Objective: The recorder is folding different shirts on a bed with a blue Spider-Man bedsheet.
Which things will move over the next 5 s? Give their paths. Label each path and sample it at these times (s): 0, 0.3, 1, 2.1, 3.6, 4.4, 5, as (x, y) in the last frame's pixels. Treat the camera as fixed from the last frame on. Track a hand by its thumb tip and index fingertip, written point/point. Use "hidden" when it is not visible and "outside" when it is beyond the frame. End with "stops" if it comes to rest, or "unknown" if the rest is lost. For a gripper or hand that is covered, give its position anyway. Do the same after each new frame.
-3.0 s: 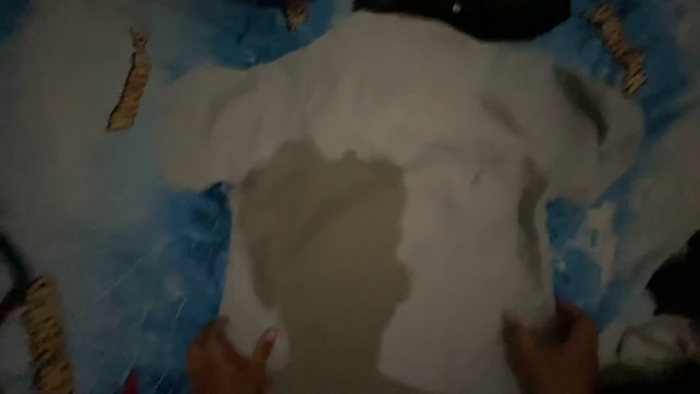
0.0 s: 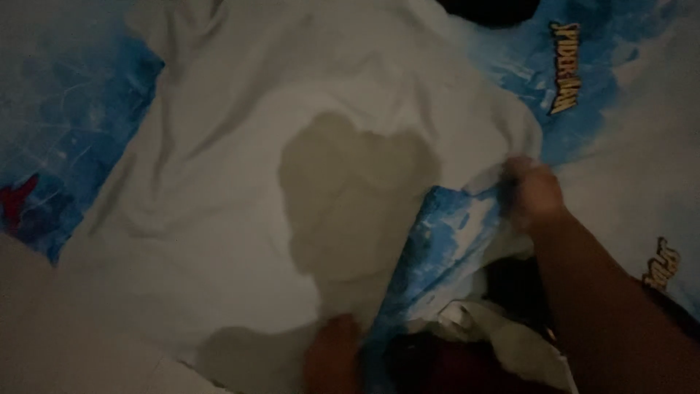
white collared shirt: (290, 175) (292, 192) (280, 205) (249, 178) (222, 177) (194, 167) (219, 148)
right hand: (520, 158)/(512, 157) (522, 182)/(542, 165) (524, 122)/(546, 112) (370, 116)/(374, 89) (302, 149)/(318, 126) (194, 37)/(142, 6) (221, 26)/(211, 6)

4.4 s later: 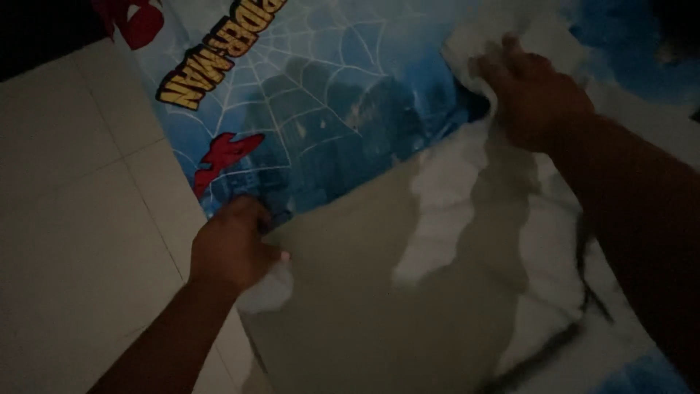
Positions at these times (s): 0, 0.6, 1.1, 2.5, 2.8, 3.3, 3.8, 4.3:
white collared shirt: (448, 257) (485, 254) (517, 283) (519, 280) (516, 286) (530, 290) (538, 319) (516, 374)
left hand: (283, 261)/(264, 221) (289, 266)/(271, 249) (314, 330)/(314, 318) (325, 385)/(320, 361) (327, 354)/(321, 330) (268, 360)/(279, 325) (345, 354)/(336, 288) (313, 374)/(299, 356)
right hand: (508, 116)/(483, 60) (541, 121)/(540, 94) (648, 170)/(664, 121) (628, 295)/(651, 272) (688, 224)/outside outside outside outside

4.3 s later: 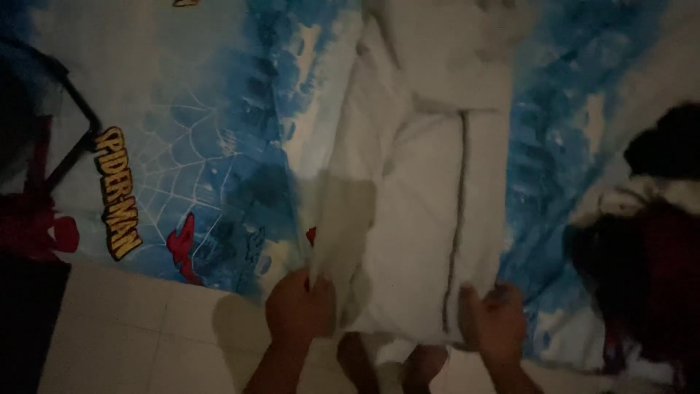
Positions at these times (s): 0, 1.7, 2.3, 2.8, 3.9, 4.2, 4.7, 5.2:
white collared shirt: (421, 164) (474, 49) (443, 28) (443, 9) (445, 44) outside (433, 31) (411, 61)
left hand: (329, 281)/(318, 284) (302, 137)/(334, 126) outside outside unknown
right hand: (473, 281)/(501, 286) (631, 53)/(604, 72) outside outside outside/(580, 22) outside (496, 68)/(495, 96) (474, 110)/(479, 129)

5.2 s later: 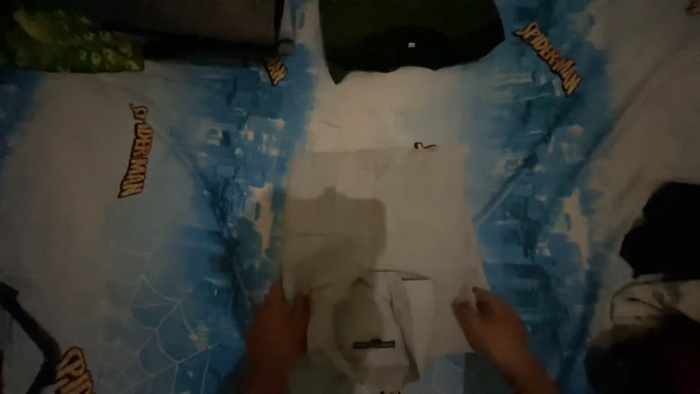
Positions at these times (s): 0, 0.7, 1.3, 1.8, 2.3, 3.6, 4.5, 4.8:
white collared shirt: (381, 257) (384, 251) (396, 244) (422, 66) outside outside outside outside
left hand: (309, 286)/(290, 282) (317, 285)/(301, 298) (344, 282)/(337, 293) (305, 70)/(313, 94) outside outside (367, 23)/outside (359, 107)/(345, 87)
right hand: (459, 294)/(469, 299) (486, 284)/(490, 286) (453, 286)/(475, 282) (555, 53)/(550, 83) outside outside (452, 5)/outside (462, 81)/(475, 66)

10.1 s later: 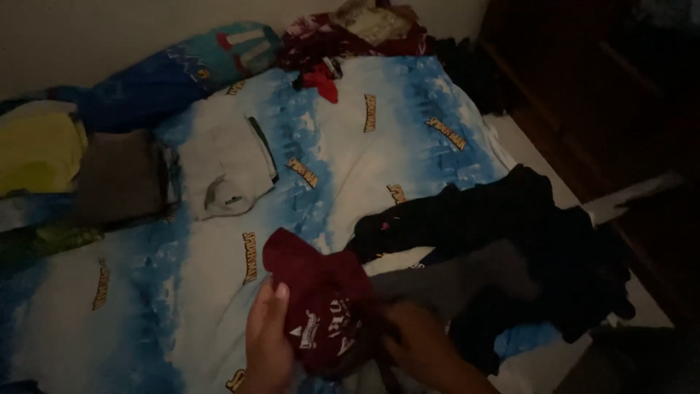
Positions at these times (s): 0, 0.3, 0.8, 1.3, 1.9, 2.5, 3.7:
maroon and gray shirt: (350, 306) (281, 319) (44, 345) outside (22, 250) outside outside
left hand: (278, 279)/(297, 267) (238, 312)/(223, 266) (7, 307)/outside outside (99, 259)/(139, 265) outside/(58, 249) outside
right hand: (385, 342)/(381, 289) (345, 335)/(348, 319) (263, 333)/(255, 305) (75, 221)/(78, 218) (28, 161)/(47, 153) (105, 240)/(125, 249) (38, 140)/(57, 134)

